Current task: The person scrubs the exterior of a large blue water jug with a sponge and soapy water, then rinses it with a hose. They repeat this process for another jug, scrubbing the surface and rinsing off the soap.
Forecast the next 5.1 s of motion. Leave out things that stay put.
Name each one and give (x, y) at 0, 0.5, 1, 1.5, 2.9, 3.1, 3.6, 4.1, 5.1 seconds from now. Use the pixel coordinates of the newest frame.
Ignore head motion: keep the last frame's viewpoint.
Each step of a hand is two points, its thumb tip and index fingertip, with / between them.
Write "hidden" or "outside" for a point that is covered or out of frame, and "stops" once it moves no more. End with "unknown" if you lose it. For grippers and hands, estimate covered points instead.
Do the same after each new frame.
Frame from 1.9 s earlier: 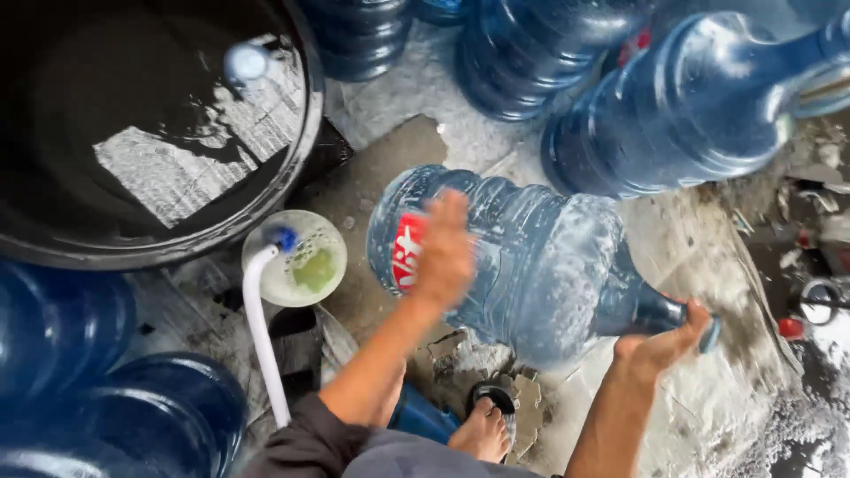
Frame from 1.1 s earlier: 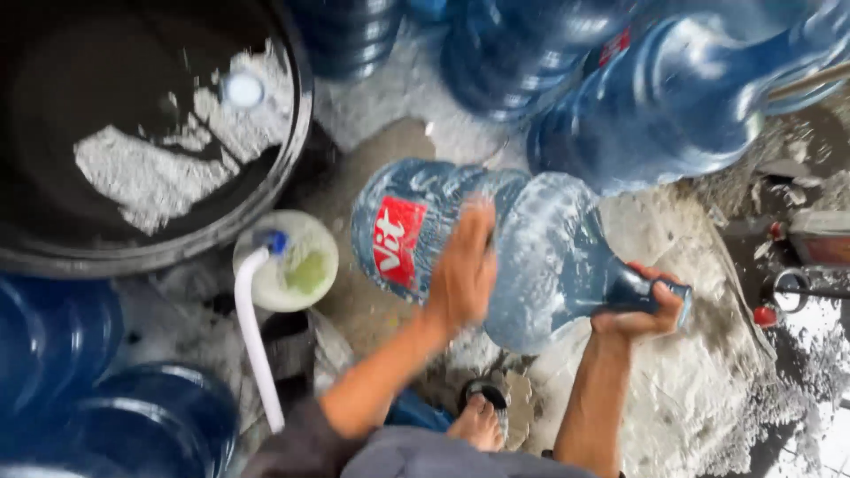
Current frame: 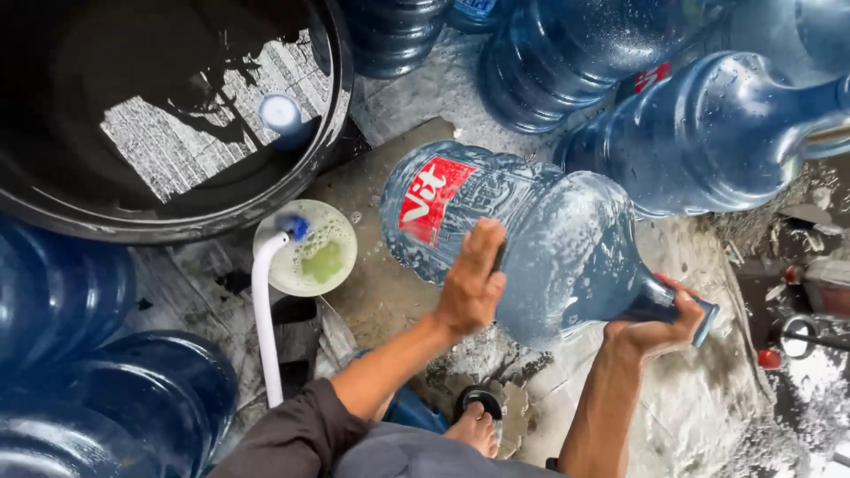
blue water jug with red Vit label: (521, 242) (509, 250) (506, 245) (507, 246) (523, 206) (518, 193) (494, 171) (477, 184) (513, 184)
small blue plastic cup: (282, 118) (282, 118) (282, 118) (282, 118) (229, 172) (214, 175) (200, 170) outside (231, 140)
dark scrubbing sponge: (498, 255) (440, 230) (484, 270) (490, 193) hidden hidden hidden hidden hidden
left hand: (475, 258)/(483, 221) (448, 249)/(455, 207) (480, 263)/(491, 237) (492, 232)/(487, 193) (248, 156)/(205, 150) (230, 145)/(180, 142) (190, 173)/(176, 181) (431, 17)/(415, 1) (223, 150)/(205, 144)
right hand: (679, 302)/(681, 299) (668, 280)/(677, 273) (677, 273)/(681, 260) (677, 270)/(682, 260) (672, 181)/(672, 167) (648, 140)/(630, 136) (572, 66)/(618, 66) (474, 70)/(525, 32) (543, 87)/(597, 60)

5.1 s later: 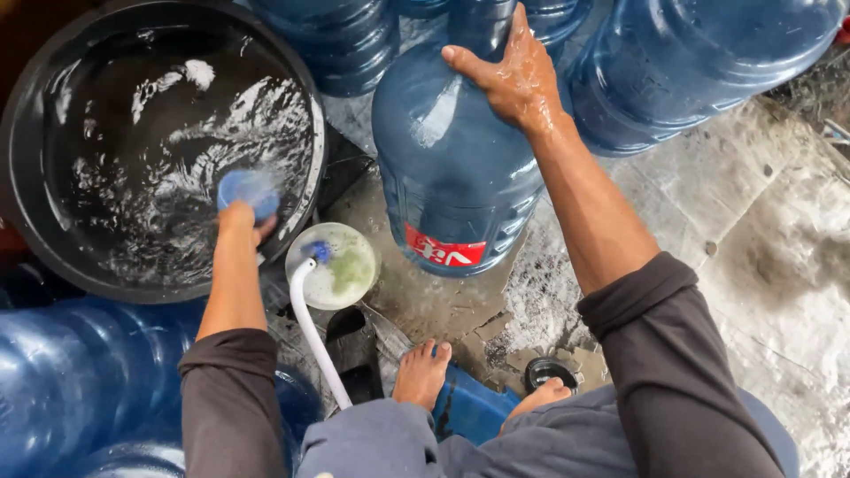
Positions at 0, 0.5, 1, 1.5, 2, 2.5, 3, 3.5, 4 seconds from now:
blue water jug with red Vit label: (465, 153) (422, 177) (515, 153) (500, 162) (435, 174) (476, 182) (505, 173) (447, 186) (499, 191)
small blue plastic cup: (248, 197) (338, 13) (339, 52) (239, 177) (302, 19) (259, 97) (247, 178) (328, 35) (278, 95)
left hand: (245, 207)/(232, 206) (337, 12)/outside (313, 98)/(275, 24) (241, 190)/(246, 183) (305, 12)/outside (268, 116)/(199, 77) (260, 191)/(263, 182) (331, 44)/outside (310, 111)/(229, 89)
right hand: (447, 52)/outside (357, 135)/(389, 68) (551, 70)/(568, 45) (491, 66)/(523, 37) (359, 120)/(382, 29) (466, 113)/(494, 78) (501, 70)/(536, 42) (357, 120)/(381, 71) (503, 101)/(514, 85)

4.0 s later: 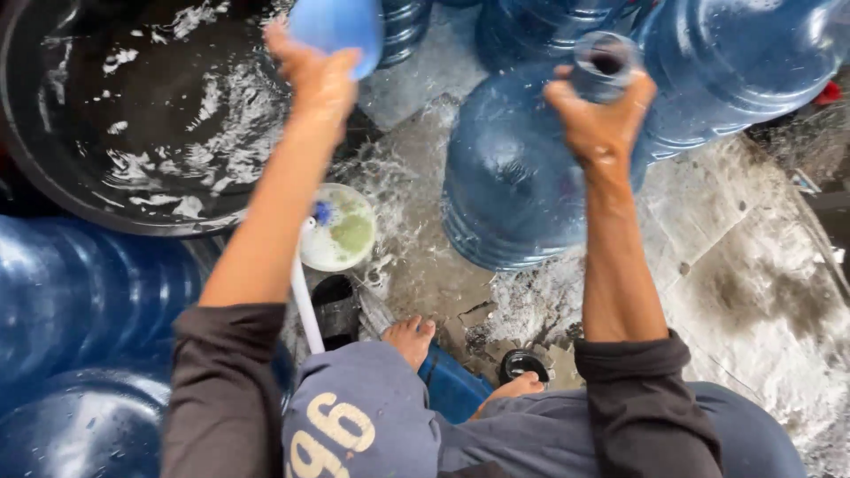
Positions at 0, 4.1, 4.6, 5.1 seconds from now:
blue water jug with red Vit label: (534, 166) outside outside outside
right hand: (555, 78)/(570, 63) outside outside outside

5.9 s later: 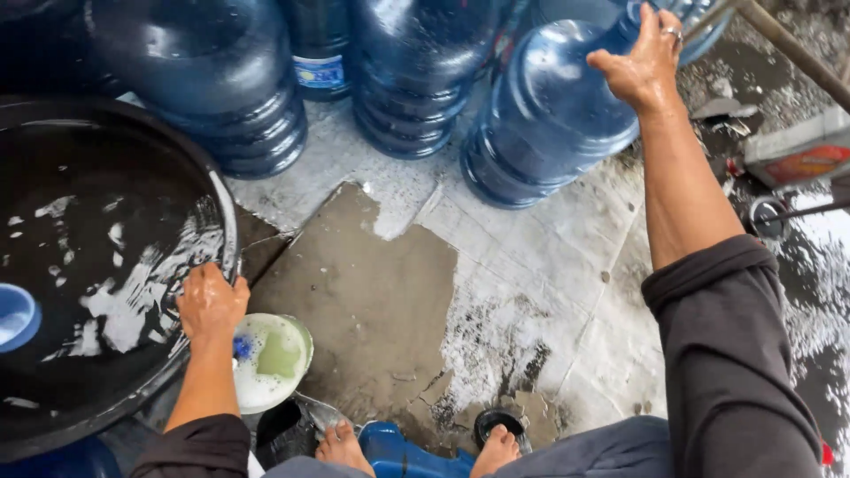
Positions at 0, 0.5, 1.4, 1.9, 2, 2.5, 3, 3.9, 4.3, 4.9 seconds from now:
plain blue ribbed water jug: (558, 113) (583, 184) (482, 262) (486, 266) (484, 263) (450, 243) (429, 226) (430, 218) (434, 228) (442, 254)
dark scrubbing sponge: hidden hidden hidden hidden hidden hidden (455, 289) (496, 258) (482, 276) (407, 200)
left hand: (239, 279)/(212, 271) (241, 279)/(212, 272) (291, 355)/(269, 344) (267, 368)/(268, 368) (271, 366)/(269, 364) (271, 389)/(256, 355) (447, 298)/(444, 257) (501, 276)/(505, 229) (491, 269)/(460, 222) (440, 215)/(398, 172)
right hand: (593, 59)/(647, 4) (671, 191)/(712, 235) (613, 247)/(626, 226) (630, 251)/(639, 233) (625, 241)/(634, 227) (552, 198)/(562, 202) (492, 167)/(522, 168) (524, 147)/(542, 147) (530, 163)/(544, 165) (527, 193)/(548, 191)

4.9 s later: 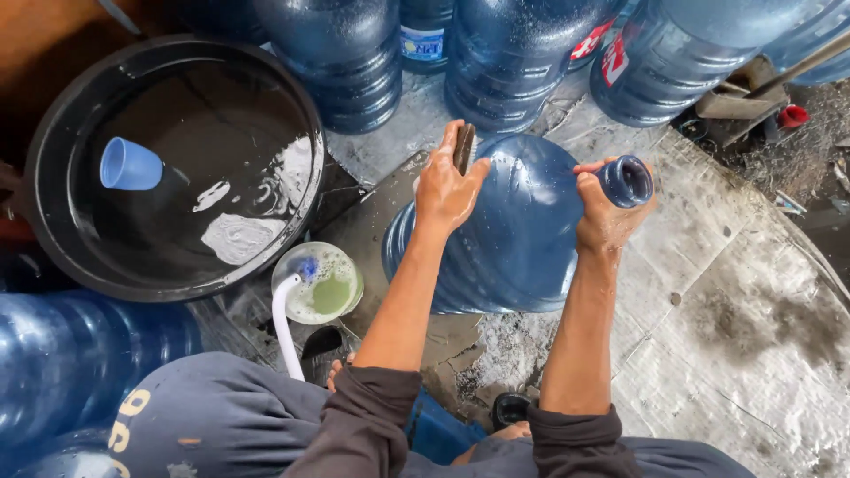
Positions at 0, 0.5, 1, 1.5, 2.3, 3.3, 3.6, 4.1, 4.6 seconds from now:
plain blue ribbed water jug: (494, 226) (508, 216) (502, 202) (493, 227) (470, 221) (462, 208) (465, 209) (480, 217) (489, 248)
dark scrubbing sponge: (464, 147) (474, 204) (477, 217) (451, 155) (430, 147) (442, 194) (448, 217) (419, 192) (455, 296)
left hand: (491, 166)/(462, 121) (491, 204)/(470, 162) (492, 219)/(460, 171) (472, 174)/(447, 128) (456, 165)/(426, 116) (463, 223)/(446, 180) (459, 241)/(447, 199) (440, 207)/(406, 165) (465, 284)/(427, 248)
right hand: (584, 163)/(606, 164) (612, 161)/(630, 162) (595, 162)/(613, 159) (568, 167)/(585, 165) (535, 154)/(548, 149) (483, 176)/(523, 156) (485, 190)/(523, 171) (535, 192)/(561, 184) (576, 205)/(596, 206)

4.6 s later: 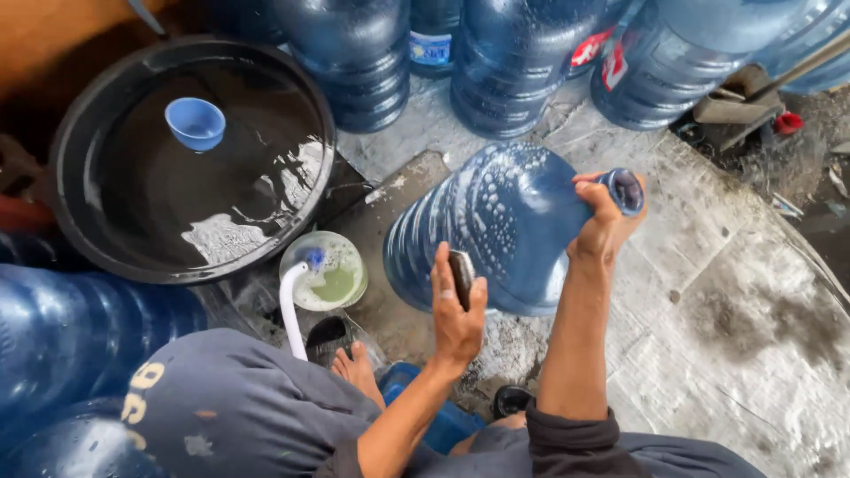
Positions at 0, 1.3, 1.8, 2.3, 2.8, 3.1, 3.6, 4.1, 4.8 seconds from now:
plain blue ribbed water jug: (494, 232) (500, 225) (493, 219) (478, 209) (500, 215) (510, 234) (516, 232) (520, 212) (512, 232)
dark scrubbing sponge: (461, 278) (447, 196) (473, 206) (514, 282) (442, 197) (463, 245) (467, 191) (491, 284) (490, 194)
left hand: (471, 265)/(434, 232) (473, 213)/(439, 177) (485, 218)/(472, 173) (508, 288)/(509, 248) (464, 222)/(440, 180) (478, 257)/(452, 209) (491, 211)/(461, 168) (501, 277)/(467, 232) (507, 209)/(489, 161)
right hand: (576, 189)/(596, 189) (591, 195)/(594, 199) (561, 183)/(580, 181) (503, 208)/(534, 185) (520, 213)/(549, 199) (597, 220)/(622, 206) (623, 200)/(637, 201) (602, 205)/(627, 200) (613, 207)/(629, 203)

